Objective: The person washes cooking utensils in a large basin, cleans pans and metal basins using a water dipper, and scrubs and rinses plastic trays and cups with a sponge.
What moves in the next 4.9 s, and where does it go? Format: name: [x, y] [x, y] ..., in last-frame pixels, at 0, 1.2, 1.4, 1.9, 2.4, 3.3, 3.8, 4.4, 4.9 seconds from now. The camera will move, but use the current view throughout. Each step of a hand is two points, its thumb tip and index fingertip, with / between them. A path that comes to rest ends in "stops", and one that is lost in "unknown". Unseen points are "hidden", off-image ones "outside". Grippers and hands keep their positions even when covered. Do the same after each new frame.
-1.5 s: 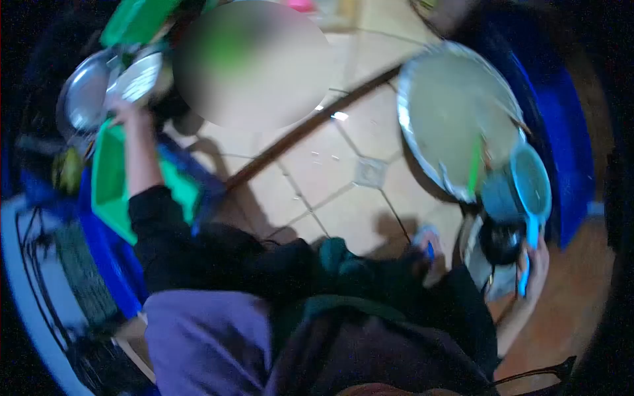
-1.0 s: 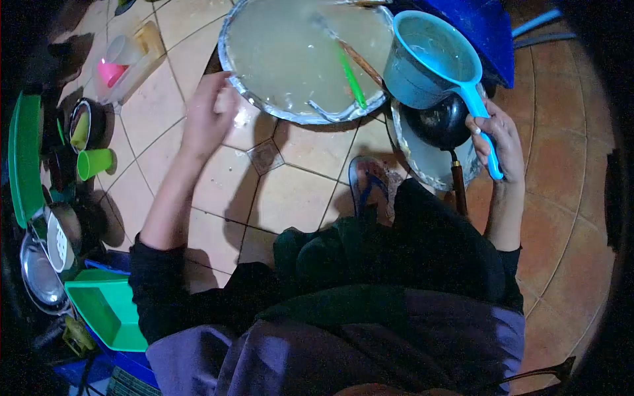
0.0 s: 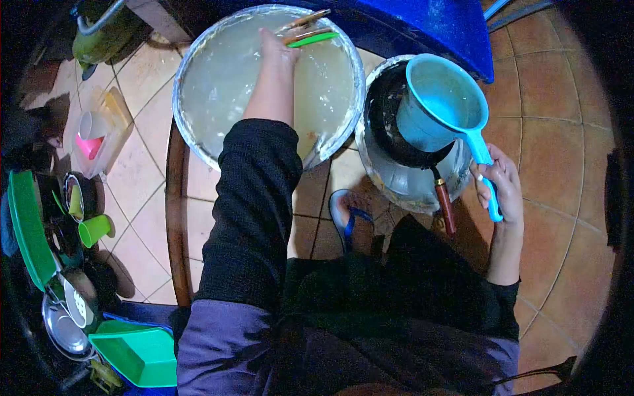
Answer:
blue plastic water dipper: [444, 107] [384, 72] [371, 78] [377, 84] [376, 81] [353, 96] [357, 84] [386, 101] [407, 105]
bunch of wooden-handled utensils and green spatula: [302, 35] [307, 103] [305, 114] [262, 142] [97, 175] [84, 164] [90, 163] stops
metal dough hook: [281, 169] [281, 169] [281, 169] [281, 169] [281, 169] [281, 169] [281, 169] [292, 165] [284, 151]
left hand: [263, 26]/[277, 33] [321, 84]/[321, 86] [325, 104]/[323, 105] [253, 190]/[250, 152] [131, 214]/[105, 192] [94, 149]/[78, 154] [172, 128]/[173, 118] [276, 168]/[283, 161] [259, 155]/[265, 148]
right hand: [484, 165]/[475, 151] [428, 149]/[428, 137] [420, 156]/[419, 141] [434, 148]/[425, 128] [437, 139]/[430, 125] [410, 154]/[408, 147] [413, 148]/[411, 140] [430, 158]/[428, 152] [449, 155]/[447, 154]

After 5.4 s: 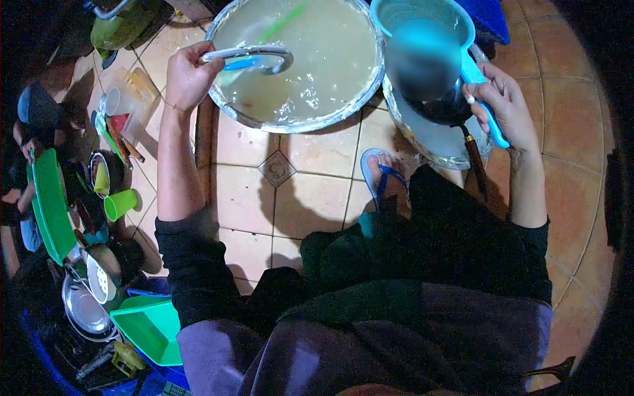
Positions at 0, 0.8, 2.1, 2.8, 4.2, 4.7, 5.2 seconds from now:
blue plastic water dipper: [426, 42] [402, 29] [426, 38] [425, 42] [398, 16] outside [326, 1]
metal dough hook: [253, 57] [297, 128] stops
bunch of green and blue plastic utensils: hidden hidden hidden hidden [306, 31] [290, 39] [246, 36]
left hand: [219, 62]/[216, 62] [266, 72]/[259, 60] [283, 74]/[287, 69] [297, 83]/[299, 80] [313, 17]/[318, 16] [297, 21]/[296, 12] [255, 19]/[248, 5]
right hand: [473, 82]/[468, 83] [452, 75]/[451, 74] [469, 93]/[467, 89] [466, 95]/[467, 91] [443, 73]/[439, 63] [392, 42]/[395, 27] [392, 45]/[389, 32]

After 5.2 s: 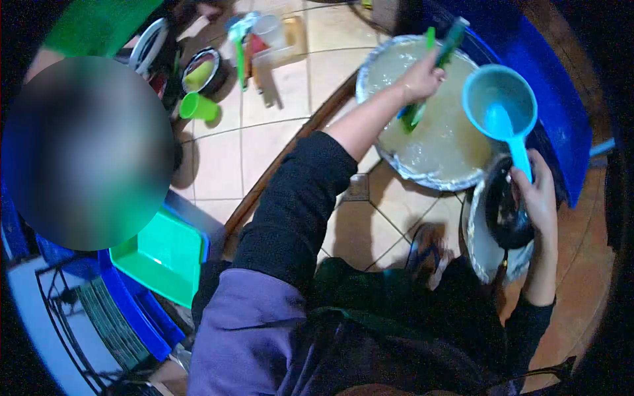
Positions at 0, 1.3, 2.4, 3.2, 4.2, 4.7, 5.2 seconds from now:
blue plastic water dipper: [500, 109] [507, 134] [551, 198] [585, 162] [522, 61] stops
metal dough hook: [411, 173] [411, 173] [411, 173] [411, 173] [412, 188] [435, 127] [481, 138]
bunch of green and blue plastic utensils: [428, 79] [253, 45] [251, 53] stops
left hand: [441, 73]/[443, 59] [255, 33]/[240, 20] [372, 108]/[356, 104] [371, 117]/[372, 113] [372, 143]/[371, 136] stops
right hand: [517, 169]/[519, 159] [520, 191]/[521, 187] [553, 235]/[550, 234] [586, 187]/[580, 189] [420, 207]/[423, 190] [446, 138]/[449, 133] [501, 51]/[499, 58]

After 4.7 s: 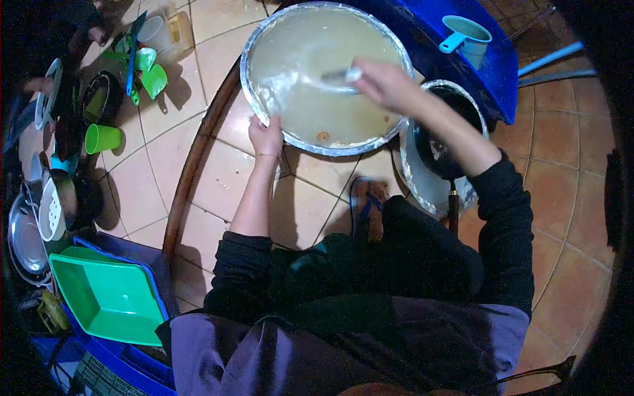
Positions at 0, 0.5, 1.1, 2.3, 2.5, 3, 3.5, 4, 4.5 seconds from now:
metal dough hook: [339, 79] [392, 77] [358, 50] [197, 30] [194, 30] [206, 25] stops
right hand: [351, 86]/[354, 80] outside unknown

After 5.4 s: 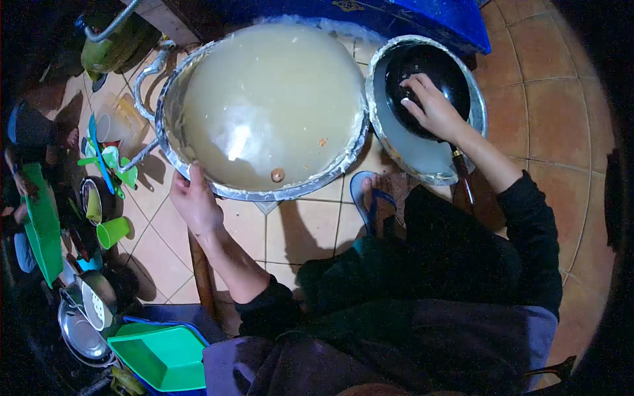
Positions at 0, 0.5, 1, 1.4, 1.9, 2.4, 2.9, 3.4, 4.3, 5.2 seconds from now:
blue plastic water dipper: outside outside outside outside outside outside outside outside outside [308, 49]
large metal basin: [263, 111] [264, 96] [272, 84] [270, 75] [273, 64] [258, 56] [284, 59] [273, 82] [269, 85] [269, 85]
bunch of green and red plastic spoons: hidden hidden [290, 37] [290, 37] [290, 37] [290, 37] [290, 37] [290, 37] [288, 70] [275, 71]
left hand: [195, 161]/[197, 155] [186, 108]/[189, 106] [198, 61]/[203, 65] [194, 64]/[197, 63] [214, 39]/[216, 37] [215, 22]/[207, 15] [243, 33]/[232, 23] [197, 65]/[186, 52] [311, 70]/[283, 69] [290, 99]/[283, 98]
right hand: [408, 102]/[406, 85] [406, 111]/[403, 96] [393, 79]/[392, 65] outside outside outside outside outside [460, 50]/[456, 56] [432, 99]/[426, 97]

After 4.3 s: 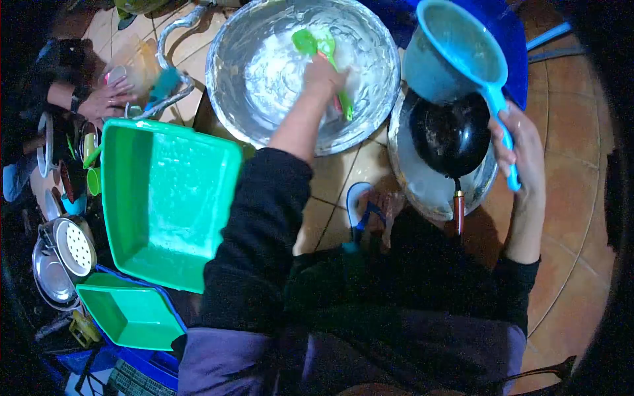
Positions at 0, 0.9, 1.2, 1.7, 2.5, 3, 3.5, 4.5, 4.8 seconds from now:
blue plastic water dipper: [458, 57] [411, 82] [410, 77] [407, 79] [396, 81] [388, 81] [388, 78] [305, 35] [275, 30]
bunch of green and red plastic spoons: [323, 64] [309, 60] [292, 76] [102, 116] [117, 141] stops
green plastic spatula: hidden [153, 191] [153, 191] [153, 191] [153, 191] [160, 187] [133, 150] stops
left hand: [346, 71]/[317, 61] [315, 92]/[308, 88] [280, 115]/[278, 102] [122, 148]/[113, 143] [132, 167]/[124, 163] [152, 169]/[159, 162] [113, 153]/[105, 144] [261, 79]/[248, 76] [232, 50]/[233, 42]
right hand: [503, 111]/[496, 115] [460, 150]/[455, 144] [471, 150]/[465, 137] [472, 153]/[462, 133] [463, 151]/[456, 137] [455, 147]/[449, 133] [453, 148]/[446, 134] [345, 76]/[353, 63] [320, 39]/[326, 27]

